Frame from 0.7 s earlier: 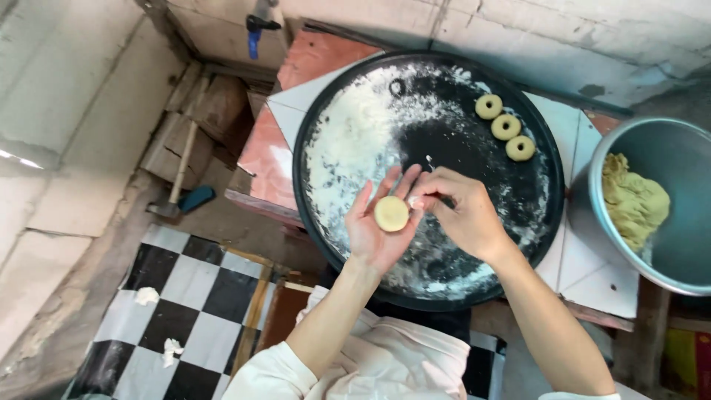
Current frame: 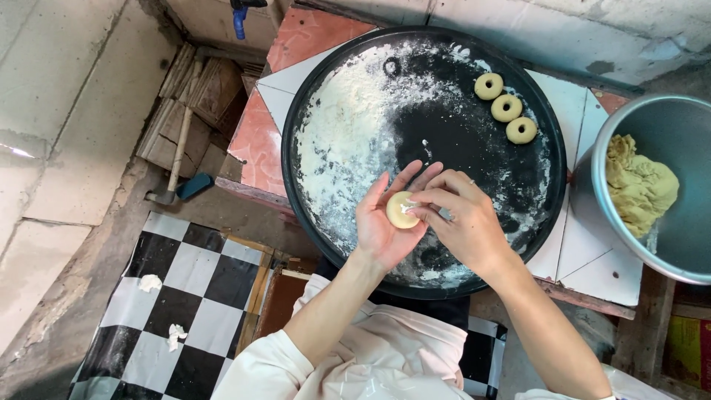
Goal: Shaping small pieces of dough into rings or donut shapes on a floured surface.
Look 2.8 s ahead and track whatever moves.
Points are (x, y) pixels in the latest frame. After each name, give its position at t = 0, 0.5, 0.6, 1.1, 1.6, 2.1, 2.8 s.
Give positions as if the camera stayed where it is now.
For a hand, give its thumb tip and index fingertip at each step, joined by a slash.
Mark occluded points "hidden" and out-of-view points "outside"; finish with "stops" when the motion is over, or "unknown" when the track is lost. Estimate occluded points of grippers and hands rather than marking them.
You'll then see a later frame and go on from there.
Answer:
left hand: (386, 175)/(417, 165) (378, 172)/(414, 162) (378, 172)/(415, 161) (392, 185)/(418, 158) (377, 177)/(427, 163) (370, 174)/(436, 172) (383, 173)/(433, 166)
right hand: (411, 207)/(411, 199) (437, 213)/(411, 208) (434, 213)/(409, 209) (428, 226)/(407, 216) (432, 234)/(411, 223) (420, 239)/(402, 228) (424, 234)/(399, 216)

